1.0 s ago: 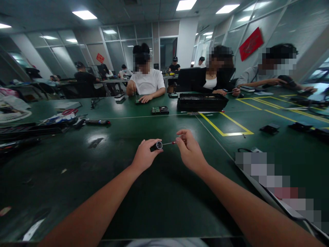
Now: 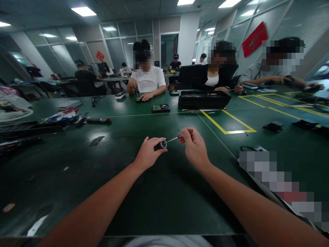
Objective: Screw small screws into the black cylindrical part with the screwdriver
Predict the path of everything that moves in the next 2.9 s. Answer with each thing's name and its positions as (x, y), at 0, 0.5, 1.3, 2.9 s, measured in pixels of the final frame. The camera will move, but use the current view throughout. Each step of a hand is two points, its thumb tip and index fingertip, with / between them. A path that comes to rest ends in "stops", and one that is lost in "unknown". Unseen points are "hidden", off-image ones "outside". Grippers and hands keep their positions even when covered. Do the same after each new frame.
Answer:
small red-handled screwdriver: (179, 137) (177, 138) (176, 136) (181, 131)
left hand: (165, 149)/(166, 139) (164, 149)/(165, 139) (163, 147)/(165, 137) (165, 147)/(166, 147)
right hand: (184, 129)/(181, 133) (179, 135)/(177, 136) (181, 130)/(179, 132) (185, 129)/(182, 128)

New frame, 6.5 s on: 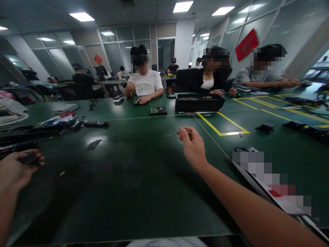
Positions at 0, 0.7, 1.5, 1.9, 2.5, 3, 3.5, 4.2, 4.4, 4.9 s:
small red-handled screwdriver: (178, 133) (181, 139) (176, 139) (173, 141) (172, 143) (171, 142) (178, 138) (175, 139) stops
black cylindrical part with silver rim: (30, 158) (152, 137) (160, 146) (159, 145) (157, 145) (156, 145) (160, 146) stops
left hand: (35, 151)/(39, 150) (157, 139)/(156, 136) (165, 149)/(165, 144) (163, 148)/(164, 141) (161, 148)/(162, 141) (160, 148)/(162, 141) (163, 148)/(165, 141) stops
right hand: (182, 129)/(179, 130) (183, 129)/(181, 136) (179, 133)/(177, 135) (173, 138)/(172, 139) (174, 140)/(170, 132) (172, 139)/(170, 135) (182, 130)/(179, 135) (177, 134)/(175, 137) (176, 137)/(175, 134) (178, 137)/(174, 132)

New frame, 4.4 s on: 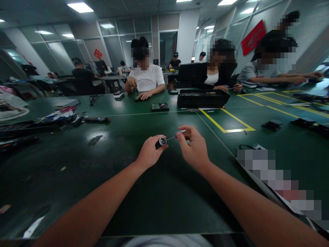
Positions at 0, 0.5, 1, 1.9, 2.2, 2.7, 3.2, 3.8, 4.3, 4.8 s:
small red-handled screwdriver: (176, 137) (177, 137) (176, 138) (175, 137) (183, 134) (179, 135) (175, 137) (175, 138) (175, 138) (181, 134)
right hand: (179, 133)/(178, 130) (181, 133)/(176, 128) (180, 133)/(177, 128) (178, 135)/(178, 133) (191, 125)/(187, 130) (186, 128)/(182, 131) (176, 133)/(177, 135) (177, 135)/(172, 131) (178, 135)/(174, 129) (188, 125)/(184, 131)

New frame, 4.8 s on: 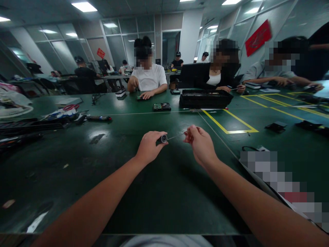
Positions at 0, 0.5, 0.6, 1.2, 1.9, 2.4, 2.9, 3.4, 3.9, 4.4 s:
left hand: (166, 143)/(167, 135) (167, 146)/(168, 137) (168, 146)/(168, 137) (169, 146)/(167, 138) (167, 145)/(167, 137) (166, 146)/(167, 138) (165, 147)/(167, 139) (166, 149)/(167, 140) (163, 140)/(161, 132) (168, 147)/(165, 146)
right hand: (190, 125)/(187, 131) (186, 129)/(183, 132) (185, 129)/(182, 132) (180, 133)/(178, 136) (183, 129)/(182, 130) (187, 127)/(184, 130) (184, 131)/(181, 134) (182, 132)/(181, 135) (186, 130)/(184, 132) (186, 130)/(183, 133)

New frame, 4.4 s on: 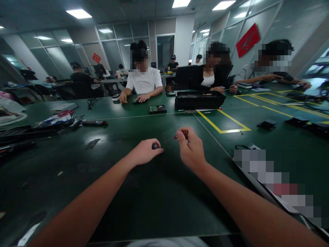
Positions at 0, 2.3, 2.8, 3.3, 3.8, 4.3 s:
black cylindrical part with silver rim: hidden hidden hidden (36, 154) (141, 136) (152, 146)

